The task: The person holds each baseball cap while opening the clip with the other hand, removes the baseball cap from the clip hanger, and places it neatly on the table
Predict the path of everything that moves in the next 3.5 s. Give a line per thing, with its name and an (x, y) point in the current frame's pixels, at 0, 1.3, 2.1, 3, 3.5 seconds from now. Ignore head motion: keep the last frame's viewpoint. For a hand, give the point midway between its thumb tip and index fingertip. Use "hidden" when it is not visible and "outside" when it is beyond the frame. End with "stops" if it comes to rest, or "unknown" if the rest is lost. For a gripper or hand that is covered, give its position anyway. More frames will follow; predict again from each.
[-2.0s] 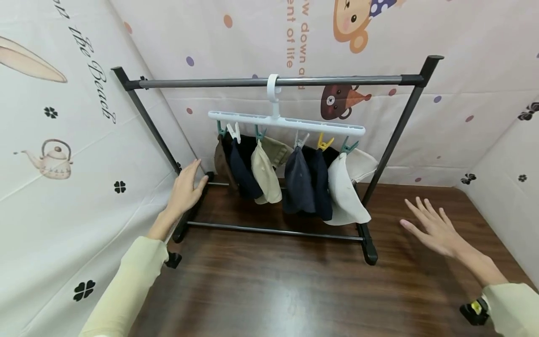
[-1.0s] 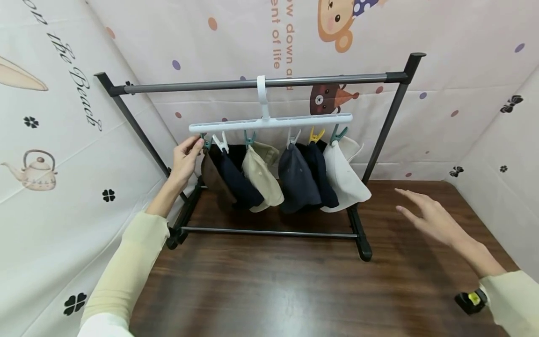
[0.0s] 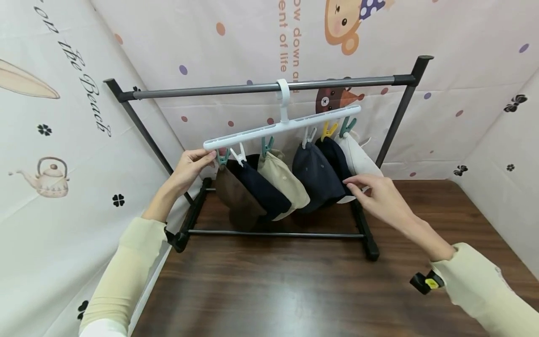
brown baseball cap: (237, 198) (236, 199) (234, 207) (260, 237) (290, 250)
navy cap with white R: (264, 190) (255, 174) (254, 173) (251, 178) (247, 175)
beige baseball cap: (285, 183) (286, 177) (285, 180) (281, 177) (270, 171)
dark gray baseball cap: (318, 176) (315, 173) (316, 175) (315, 177) (305, 180)
left hand: (219, 152) (222, 153) (218, 154) (217, 145) (212, 162)
right hand: (349, 185) (235, 175) (227, 181) (247, 203) (283, 218)

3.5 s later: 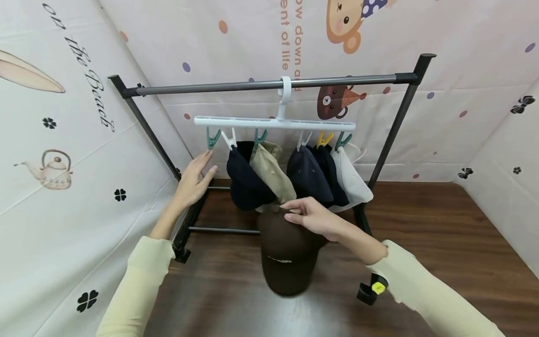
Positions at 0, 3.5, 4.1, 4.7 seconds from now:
brown baseball cap: (288, 249) (457, 228) stops
navy cap with white R: (247, 181) (247, 181) (244, 160) (246, 171)
left hand: (213, 159) (215, 168) (229, 121) (230, 124)

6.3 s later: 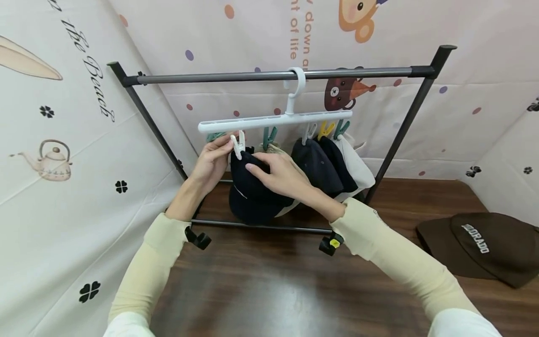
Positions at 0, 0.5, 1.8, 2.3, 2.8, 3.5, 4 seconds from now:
navy cap with white R: (255, 190) (269, 211) (317, 229) (323, 234) (350, 242) (373, 243) (390, 238)
beige baseball cap: (285, 164) (272, 157) (286, 168) stops
left hand: (237, 135) (233, 130) (224, 167) (217, 179) (217, 184) unknown
right hand: (247, 165) (255, 183) (312, 198) (328, 203) (348, 202) (383, 201) (404, 202)

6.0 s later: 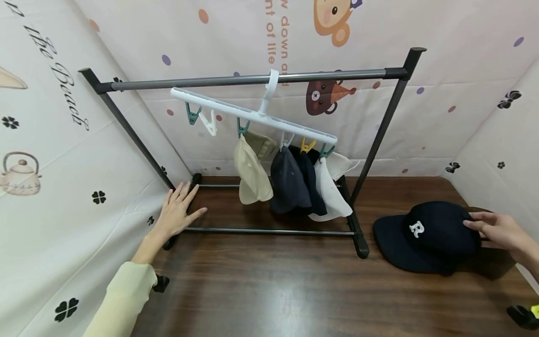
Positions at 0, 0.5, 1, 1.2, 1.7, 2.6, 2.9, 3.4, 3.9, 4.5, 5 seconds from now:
beige baseball cap: (253, 168) (253, 168) (253, 168) (253, 168) (253, 168) (242, 189) (246, 195) (249, 201) (250, 205) (255, 208) (264, 222)
dark gray baseball cap: (289, 180) (289, 180) (289, 180) (289, 180) (289, 180) (282, 194) (282, 197) (294, 190) (296, 181) (298, 176) (293, 171)
left hand: (200, 198) (199, 198) (202, 186) (210, 171) (228, 132) (239, 118) (243, 124) (249, 128) (250, 131) stops

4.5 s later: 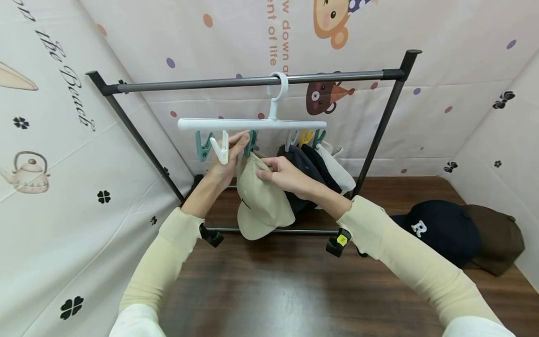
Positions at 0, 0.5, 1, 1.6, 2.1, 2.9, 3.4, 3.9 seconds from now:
beige baseball cap: (262, 199) (269, 214) (278, 221) (288, 226) (295, 233) (316, 242) (336, 247) (359, 249)
dark gray baseball cap: (302, 169) (297, 165) (291, 166) (287, 177) stops
white clip hanger: (270, 124) (270, 124) (265, 120) (260, 117) stops
left hand: (251, 133) (250, 133) (245, 133) (221, 141) (217, 171) (204, 182) (205, 186) (203, 189)
right hand: (255, 171) (257, 184) (267, 185) (279, 197) (293, 207) (317, 216) (338, 215) (362, 215)

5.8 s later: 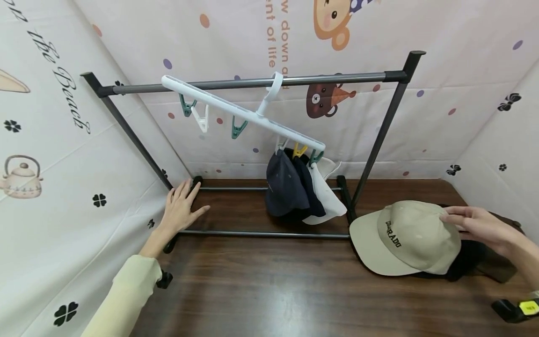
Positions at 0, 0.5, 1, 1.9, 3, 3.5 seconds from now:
dark gray baseball cap: (286, 183) (286, 183) (286, 183) (281, 191) (277, 199) (281, 200)

